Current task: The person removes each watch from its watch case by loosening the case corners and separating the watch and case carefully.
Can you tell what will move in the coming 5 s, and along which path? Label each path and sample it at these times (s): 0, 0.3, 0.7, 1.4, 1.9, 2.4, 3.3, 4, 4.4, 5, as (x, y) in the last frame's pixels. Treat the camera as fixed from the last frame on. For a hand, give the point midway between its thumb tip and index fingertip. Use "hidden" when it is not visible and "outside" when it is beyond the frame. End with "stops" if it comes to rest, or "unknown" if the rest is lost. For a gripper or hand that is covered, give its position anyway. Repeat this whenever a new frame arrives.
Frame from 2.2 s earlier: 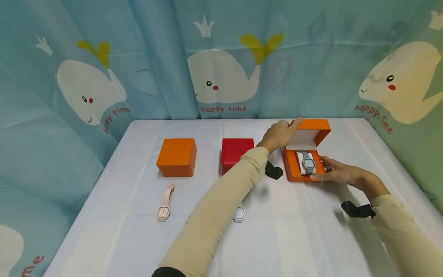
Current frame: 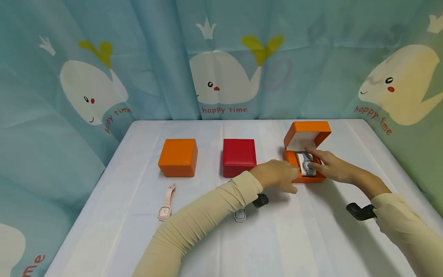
blue-grey wristwatch: (309, 165) (309, 165) (309, 165) (310, 166) (312, 167) (314, 167) (319, 166) (326, 170) (321, 178) (307, 204)
white watch cushion: (305, 164) (305, 164) (305, 164) (305, 164) (308, 164) (309, 165) (312, 163) (319, 168) (316, 175) (304, 197)
left hand: (293, 186) (295, 187) (296, 188) (299, 193) (298, 190) (298, 188) (296, 192) (308, 168) (306, 171) (302, 195)
right hand: (306, 157) (307, 158) (307, 159) (307, 162) (309, 164) (310, 165) (316, 165) (323, 169) (320, 176) (307, 196)

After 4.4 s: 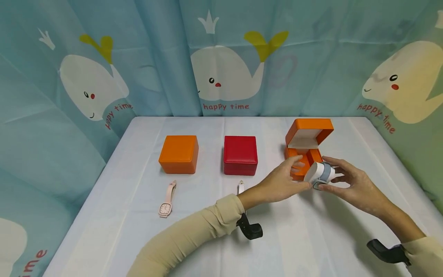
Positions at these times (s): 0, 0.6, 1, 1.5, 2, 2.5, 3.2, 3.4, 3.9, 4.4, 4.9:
blue-grey wristwatch: (323, 176) (308, 202) (305, 203) stops
white watch cushion: (318, 173) (305, 196) (301, 198) (299, 199) (296, 199) stops
left hand: (308, 169) (304, 193) (301, 194) (298, 194) (296, 193) (294, 195) (295, 194) stops
right hand: (322, 174) (309, 194) (306, 195) (296, 198) (294, 200) (294, 202) (300, 191) stops

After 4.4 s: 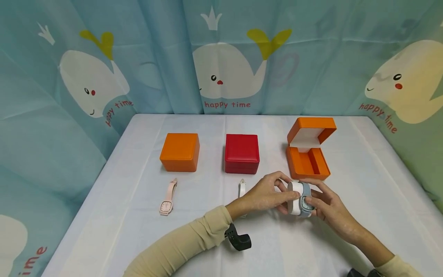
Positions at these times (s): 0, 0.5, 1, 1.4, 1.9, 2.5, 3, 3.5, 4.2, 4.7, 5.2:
blue-grey wristwatch: (306, 202) (304, 201) (302, 200) (299, 200) (299, 200) (300, 200) (306, 200) (308, 205) (319, 206) stops
white watch cushion: (297, 198) (295, 197) (292, 196) (290, 196) (290, 195) (288, 192) (287, 191) (292, 196) (293, 195) (294, 197) (296, 195)
left hand: (296, 191) (294, 191) (293, 189) (290, 189) (289, 188) (285, 184) (282, 184) (287, 189) (288, 188) (290, 190) (291, 186)
right hand: (303, 189) (301, 189) (300, 188) (299, 188) (299, 189) (302, 189) (309, 190) (309, 192) (316, 194) stops

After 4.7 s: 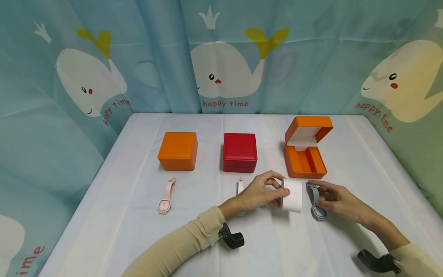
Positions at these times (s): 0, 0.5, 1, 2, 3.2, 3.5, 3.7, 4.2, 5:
white watch cushion: (291, 195) (294, 194) (298, 183) (310, 163) (313, 160) stops
left hand: (288, 188) (288, 185) (296, 176) (307, 158) (312, 156) (311, 156) (310, 156) (308, 160) (305, 154)
right hand: (313, 194) (311, 193) (323, 179) (322, 180) (322, 187) (324, 188) (323, 187) (322, 185) (318, 181)

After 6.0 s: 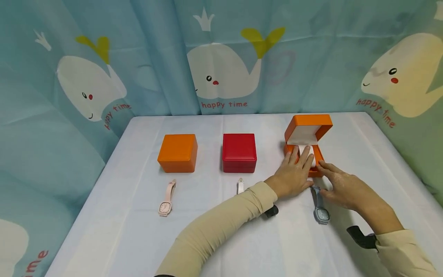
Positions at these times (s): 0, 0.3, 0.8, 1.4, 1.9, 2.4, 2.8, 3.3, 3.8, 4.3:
left hand: (314, 168) (310, 164) (310, 167) (311, 166) (312, 166) (311, 162) (308, 162) (309, 162) (306, 159) (310, 166)
right hand: (320, 179) (319, 179) (319, 180) (319, 180) (319, 179) (319, 180) (319, 180) (319, 180) (320, 173) (313, 126)

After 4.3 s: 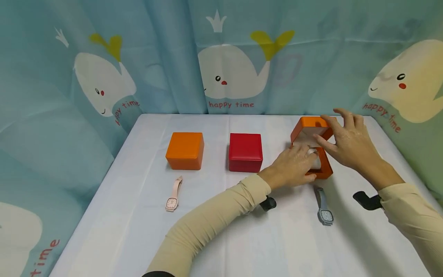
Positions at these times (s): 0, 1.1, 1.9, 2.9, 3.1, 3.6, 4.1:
orange hinged watch case: (312, 148) (310, 151) (311, 154) (311, 157) stops
left hand: (315, 167) (307, 184) (307, 187) (303, 190) stops
right hand: (319, 128) (311, 124) (313, 133) (316, 137) (316, 138) (317, 144) (309, 145)

